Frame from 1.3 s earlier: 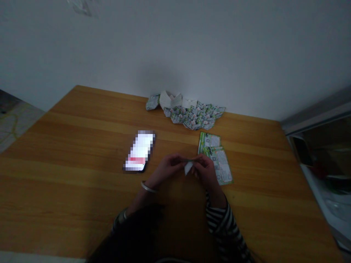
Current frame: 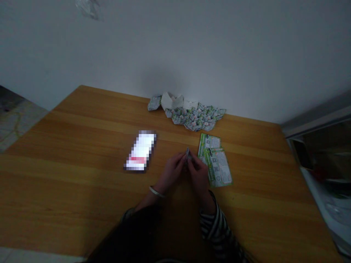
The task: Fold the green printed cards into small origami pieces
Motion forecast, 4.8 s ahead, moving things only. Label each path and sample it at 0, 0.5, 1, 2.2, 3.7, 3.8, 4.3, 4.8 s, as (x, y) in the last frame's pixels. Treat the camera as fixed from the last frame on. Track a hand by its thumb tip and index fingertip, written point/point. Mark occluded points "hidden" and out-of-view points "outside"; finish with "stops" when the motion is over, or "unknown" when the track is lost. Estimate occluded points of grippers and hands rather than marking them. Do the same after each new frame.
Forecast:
small folded green printed card: (187, 156) (182, 156) (188, 158) (188, 163) (188, 158) stops
left hand: (187, 157)/(192, 156) (181, 161)/(185, 153) (185, 165)/(189, 156) (188, 167)/(190, 156) (184, 163)/(184, 156) (184, 162)/(184, 154) (182, 158)/(185, 154) (182, 156)/(186, 150)
right hand: (188, 160)/(188, 150) (182, 163)/(184, 155) (188, 160)/(185, 157) (189, 172)/(189, 153) (193, 163)/(192, 151) (197, 160)/(195, 150) (201, 160)/(196, 154) (195, 163)/(193, 157)

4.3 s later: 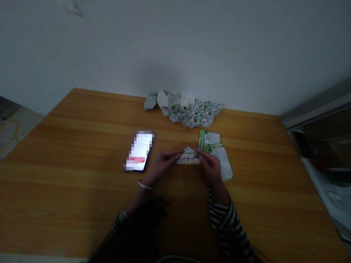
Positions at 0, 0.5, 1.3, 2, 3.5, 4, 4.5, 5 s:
small folded green printed card: (188, 156) (187, 155) (186, 157) (191, 159) (186, 159) (184, 160) stops
left hand: (181, 156)/(184, 151) (180, 154)/(184, 148) (184, 161)/(187, 154) (181, 165)/(189, 163) (186, 159)/(189, 151) (182, 153)/(186, 155) (181, 153)/(181, 156) (179, 153)/(180, 159)
right hand: (200, 157)/(195, 151) (194, 161)/(192, 154) (194, 160)/(191, 156) (195, 158)/(191, 161) (191, 160)/(187, 158) (191, 162)/(183, 161) (187, 164)/(178, 160) (180, 163)/(184, 156)

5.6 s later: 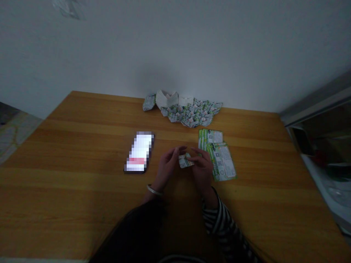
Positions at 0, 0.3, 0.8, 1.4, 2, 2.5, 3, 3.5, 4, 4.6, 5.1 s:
left hand: (182, 151)/(186, 149) (185, 160)/(187, 151) (184, 161)/(188, 151) (190, 161)/(193, 153) (186, 157)/(187, 158) (186, 159)/(183, 160) (186, 158)/(184, 152) (184, 157)/(186, 154) (184, 165)/(188, 157) (185, 162)/(185, 161) (187, 161)/(186, 159)
right hand: (193, 162)/(188, 160) (195, 163)/(188, 157) (187, 156)/(192, 152) (191, 158)/(192, 150) (189, 158)/(186, 161) (192, 156)/(191, 160) (193, 156)/(191, 164) (194, 157)/(190, 153) (191, 162)/(189, 156) (191, 161)/(190, 156) (193, 158)/(191, 161)

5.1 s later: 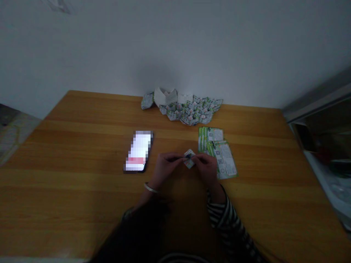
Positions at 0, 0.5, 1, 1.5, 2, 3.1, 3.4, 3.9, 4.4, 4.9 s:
small folded green printed card: (189, 159) (189, 157) (187, 157) (184, 163) (184, 153) (190, 157) (188, 156) (190, 154) stops
left hand: (186, 159)/(186, 158) (186, 152)/(184, 145) (186, 154)/(187, 154) (187, 157)/(186, 160) (187, 154)/(194, 154) (184, 158)/(188, 153) (183, 157)/(188, 155) (189, 154)/(190, 156) (190, 155)/(184, 144) (189, 156)/(185, 145)
right hand: (192, 157)/(191, 160) (194, 154)/(192, 148) (190, 157)/(193, 144) (186, 160)/(187, 148) (189, 160)/(189, 144) (197, 158)/(192, 155) (194, 158)/(191, 157) (193, 154)/(196, 159) (193, 152)/(194, 147) (190, 155)/(192, 146)

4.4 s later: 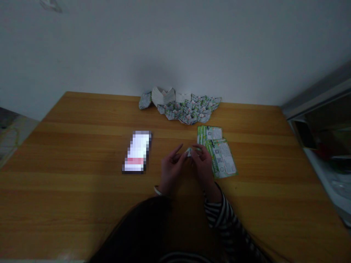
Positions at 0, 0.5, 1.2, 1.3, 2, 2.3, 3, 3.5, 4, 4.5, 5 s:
small folded green printed card: (190, 152) (190, 154) (185, 160) (184, 160) (190, 157) (184, 155) (180, 154) (185, 156) (186, 156) (186, 154) (184, 156)
left hand: (188, 154)/(182, 144) (188, 155)/(183, 144) (187, 156)/(186, 161) (186, 154)/(185, 162) (192, 159)/(196, 160) (185, 159)/(188, 153) (185, 155)/(183, 144) (185, 155)/(189, 153) (188, 159)/(190, 155) (181, 150)/(178, 149) (179, 153)/(177, 153)
right hand: (191, 151)/(193, 146) (188, 155)/(190, 145) (187, 157)/(184, 148) (186, 157)/(184, 147) (190, 154)/(187, 145) (185, 162)/(182, 149) (184, 158)/(187, 152) (187, 156)/(185, 149) (189, 155)/(185, 150) (195, 152)/(193, 153) (185, 163)/(185, 154)

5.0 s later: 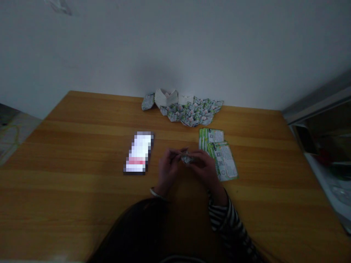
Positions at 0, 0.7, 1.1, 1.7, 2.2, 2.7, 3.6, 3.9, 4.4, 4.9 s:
small folded green printed card: (186, 159) (187, 160) (188, 158) (185, 163) (188, 162) (182, 157) (181, 153) (183, 150) (185, 147) (188, 151)
left hand: (182, 155)/(180, 155) (183, 155)/(179, 156) (186, 157)/(181, 154) (188, 170)/(187, 161) (185, 163)/(186, 159) (182, 155)/(185, 150) (179, 153)/(183, 149) (179, 157)/(183, 149) (182, 159)/(183, 143) (181, 154)/(183, 141)
right hand: (187, 165)/(188, 156) (188, 165)/(186, 158) (190, 161)/(190, 158) (191, 164)/(190, 154) (188, 164)/(188, 162) (184, 156)/(184, 160) (182, 152)/(181, 158) (182, 152)/(181, 158) (183, 152)/(181, 155) (192, 145)/(184, 150)

